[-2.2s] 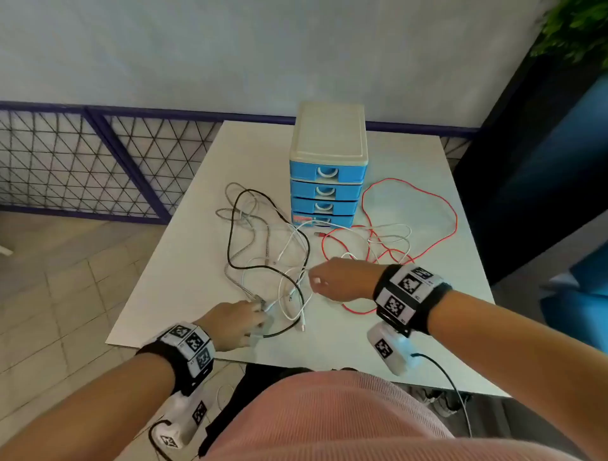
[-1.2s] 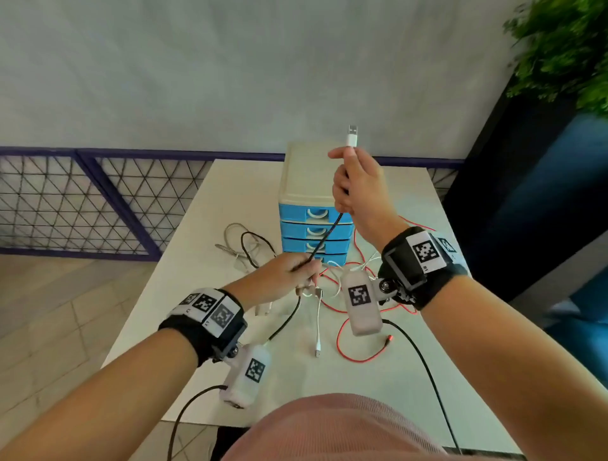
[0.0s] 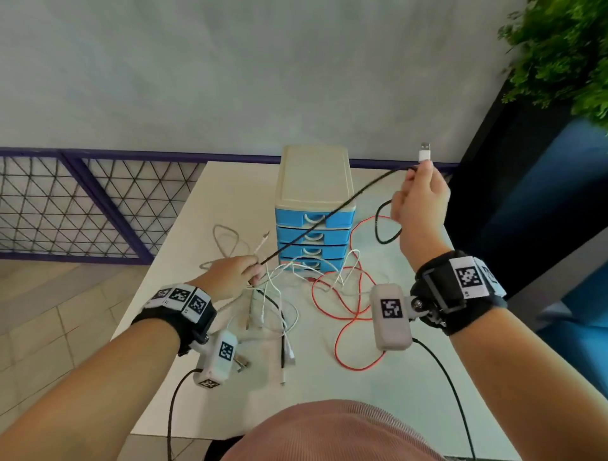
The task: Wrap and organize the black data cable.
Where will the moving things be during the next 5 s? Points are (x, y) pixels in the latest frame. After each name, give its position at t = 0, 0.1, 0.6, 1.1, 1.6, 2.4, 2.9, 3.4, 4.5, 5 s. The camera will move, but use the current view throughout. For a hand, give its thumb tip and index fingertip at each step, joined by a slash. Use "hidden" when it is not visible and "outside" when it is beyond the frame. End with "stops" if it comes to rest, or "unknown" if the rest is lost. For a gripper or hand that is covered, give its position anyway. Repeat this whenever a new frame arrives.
black data cable: (328, 215) (304, 196) (356, 197) (332, 218) (280, 275) (271, 280) (286, 276) (265, 250) (274, 260) (269, 284)
gray data cable: (226, 238) (226, 238) (226, 238) (226, 238) (226, 238) (242, 265) (291, 275) (322, 249) (300, 235) (216, 280)
left hand: (256, 267)/(255, 282) (264, 254)/(263, 270) (304, 230)/(300, 250) (267, 214)/(274, 228) (186, 200)/(171, 208) (241, 322)/(244, 325) (310, 204)/(312, 215) (289, 276)/(277, 295) (235, 278)/(224, 295) (165, 182)/(168, 181)
right hand: (426, 162)/(406, 176) (393, 165)/(379, 182) (323, 213)/(333, 231) (324, 257)/(340, 271) (315, 255)/(305, 248) (333, 230)/(335, 238) (314, 207)/(300, 219) (403, 155)/(391, 168) (397, 184)/(388, 188) (310, 248)/(318, 260)

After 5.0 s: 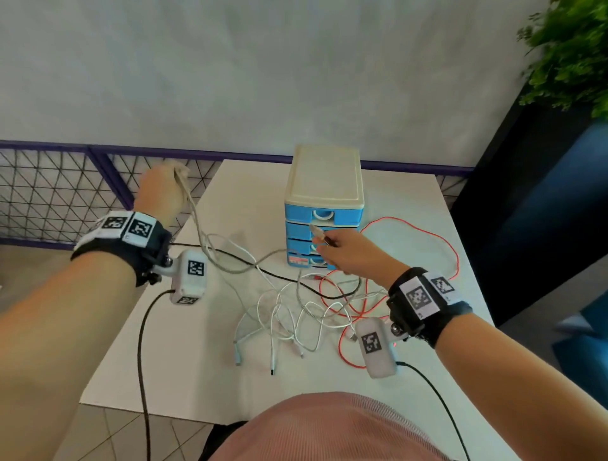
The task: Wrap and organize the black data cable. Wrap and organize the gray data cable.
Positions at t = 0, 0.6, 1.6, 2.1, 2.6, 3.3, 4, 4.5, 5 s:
black data cable: (275, 276) (270, 263) (290, 265) (311, 281) (319, 284) (318, 274) (273, 265) (290, 267) (271, 263)
gray data cable: (223, 266) (265, 254) (230, 233) (236, 230) (247, 229) (249, 229) (286, 184) (276, 281) (254, 248)
white data cable: (299, 318) (302, 321) (306, 223) (318, 284) (318, 216) (323, 238) (302, 256) (304, 282) (314, 287)
left hand: (182, 174)/(184, 174) (271, 340)/(277, 330) (290, 227)/(286, 241) (324, 259)/(331, 248) (329, 241)/(326, 256) (335, 256)/(316, 262) (242, 187)/(248, 188) (267, 257)/(286, 237) (296, 309)/(294, 312)
right hand: (316, 242)/(324, 255) (336, 220)/(330, 229) (351, 201)/(340, 215) (348, 210)/(338, 220) (350, 216)/(343, 222) (343, 181)/(329, 198) (354, 169)/(339, 188) (348, 194)/(334, 210) (340, 195)/(327, 211)

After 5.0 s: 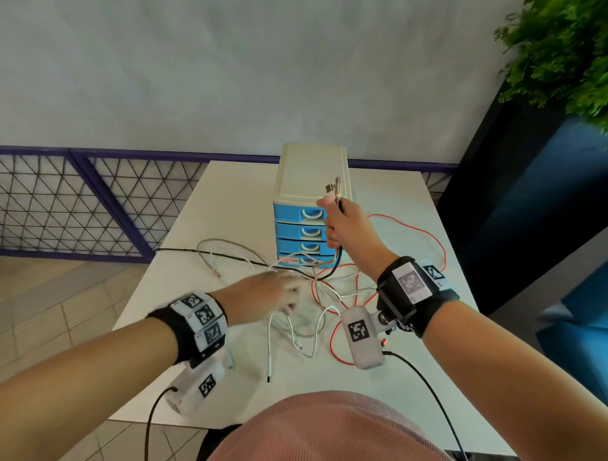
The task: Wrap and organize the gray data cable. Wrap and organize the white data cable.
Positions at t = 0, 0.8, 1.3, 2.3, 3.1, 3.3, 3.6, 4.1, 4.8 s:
black data cable: (261, 263) (291, 269) (292, 267) (332, 227) (251, 260) (254, 260) (267, 261) (278, 261) (321, 220)
gray data cable: (242, 248) (291, 307) (285, 309) (301, 324) (301, 309) (301, 307) (302, 303) (298, 316) (300, 307)
white data cable: (304, 285) (282, 283) (276, 285) (276, 298) (272, 289) (272, 287) (277, 280) (297, 259) (307, 268)
left hand: (288, 309)/(286, 312) (293, 238)/(294, 250) (314, 206)/(312, 236) (317, 242)/(311, 272) (226, 337)/(241, 336) (211, 347)/(219, 353) (257, 278)/(258, 281) (308, 197)/(302, 208) (332, 243)/(316, 252)
right hand: (327, 193)/(316, 209) (327, 205)/(316, 213) (318, 189)/(307, 199) (353, 184)/(343, 189) (340, 199)/(331, 211) (338, 201)/(327, 214) (323, 200)/(312, 214) (310, 194)/(293, 198) (347, 137)/(336, 153)

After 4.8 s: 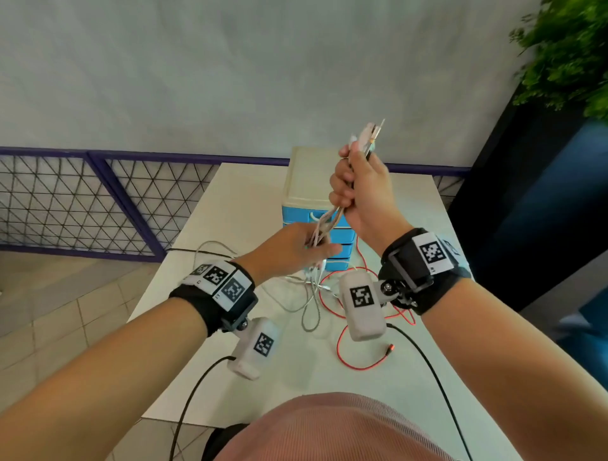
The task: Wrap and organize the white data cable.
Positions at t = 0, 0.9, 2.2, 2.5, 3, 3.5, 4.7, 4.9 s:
black data cable: (328, 223) (296, 238) (291, 179) (297, 175) (289, 183) (292, 169) (298, 198) (298, 225)
gray data cable: (306, 309) (311, 242) (312, 184) (318, 178) (307, 192) (313, 165) (313, 170) (306, 182)
white data cable: (313, 271) (282, 269) (281, 212) (287, 218) (293, 234) (289, 221) (268, 199) (247, 193)
left hand: (339, 246)/(323, 255) (264, 239)/(264, 246) (271, 263)/(265, 266) (270, 283)/(267, 272) (281, 268)/(272, 223) (266, 287)/(275, 277) (253, 295)/(255, 276) (260, 239)/(257, 214)
right hand: (355, 141)/(344, 157) (321, 171)/(332, 192) (332, 142)/(341, 154) (347, 128)/(353, 145) (324, 151)/(331, 166) (343, 112)/(348, 129) (338, 124)/(342, 143) (314, 148)/(320, 164)

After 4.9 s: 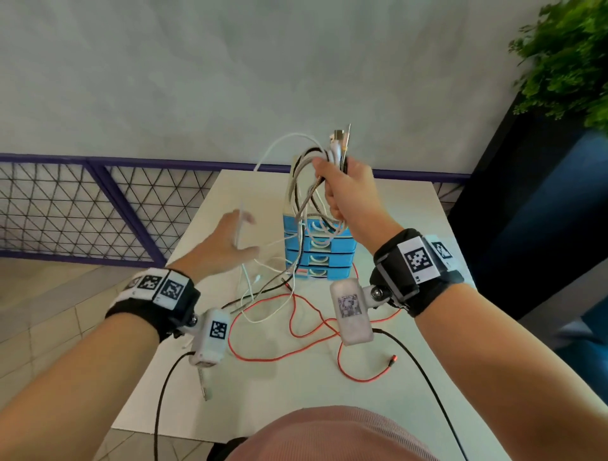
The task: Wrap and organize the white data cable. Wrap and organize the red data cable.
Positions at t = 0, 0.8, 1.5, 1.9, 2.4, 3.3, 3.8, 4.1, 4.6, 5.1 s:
black data cable: (300, 238) (288, 194) (268, 170) (247, 146) (272, 231) (269, 218) (262, 218) (293, 278) (278, 269) (243, 217)
gray data cable: (309, 195) (311, 230) (268, 209) (248, 180) (243, 278) (246, 239) (258, 229) (319, 253) (225, 268) (228, 238)
white data cable: (249, 204) (253, 215) (229, 159) (242, 126) (267, 261) (275, 248) (310, 267) (297, 271) (300, 276) (295, 278)
red data cable: (313, 333) (313, 333) (313, 333) (313, 333) (313, 333) (325, 305) (303, 257) (265, 231) (261, 199) (264, 252)
left hand: (261, 250)/(259, 224) (288, 224)/(289, 226) (235, 176)/(240, 177) (210, 129)/(222, 119) (226, 312)/(219, 273) (292, 311)/(287, 308) (283, 280)/(278, 285) (271, 215)/(280, 211) (266, 219)/(276, 210) (303, 221)/(297, 228)
right hand: (317, 161)/(323, 177) (298, 199)/(316, 208) (332, 150)/(328, 172) (318, 164)/(316, 186) (326, 211)/(324, 217) (328, 187)/(325, 191) (330, 213)/(330, 223) (304, 209)/(296, 220) (313, 221)/(299, 229) (316, 204)/(291, 208)

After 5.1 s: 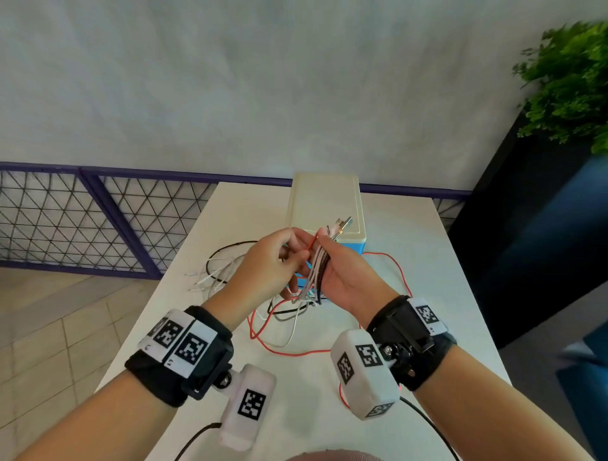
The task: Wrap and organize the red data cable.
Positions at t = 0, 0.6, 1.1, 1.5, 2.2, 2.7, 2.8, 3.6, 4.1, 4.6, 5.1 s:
black data cable: (242, 243) (259, 244) (258, 255) (257, 258) (274, 305) (338, 289) (340, 286) (331, 286) (296, 271) (305, 266) (279, 263)
gray data cable: (226, 266) (240, 265) (247, 276) (247, 277) (328, 275) (347, 297) (349, 294) (339, 304) (304, 268) (310, 264) (308, 261)
white data cable: (296, 309) (245, 284) (297, 328) (286, 328) (318, 281) (352, 301) (354, 297) (346, 315) (302, 266) (308, 263) (293, 275)
red data cable: (280, 350) (316, 356) (331, 356) (322, 371) (311, 387) (312, 361) (311, 360) (317, 362) (319, 365) stops
left hand: (306, 250)/(300, 257) (331, 239)/(336, 278) (348, 257)/(334, 291) (349, 251)/(341, 281) (323, 272)/(309, 301) (325, 264)/(303, 276) (326, 258)/(309, 267) (327, 287)/(325, 264) (281, 283)/(276, 279) (322, 284)/(321, 266) (283, 270)/(272, 267)
right hand: (320, 230)/(293, 234) (319, 206)/(311, 224) (343, 201)/(336, 222) (358, 193)/(349, 210) (409, 182)/(397, 195) (335, 235)/(324, 246) (337, 227)/(324, 237) (314, 258)/(302, 270) (327, 258)/(326, 281) (322, 261)/(327, 277) (350, 242)/(351, 256)

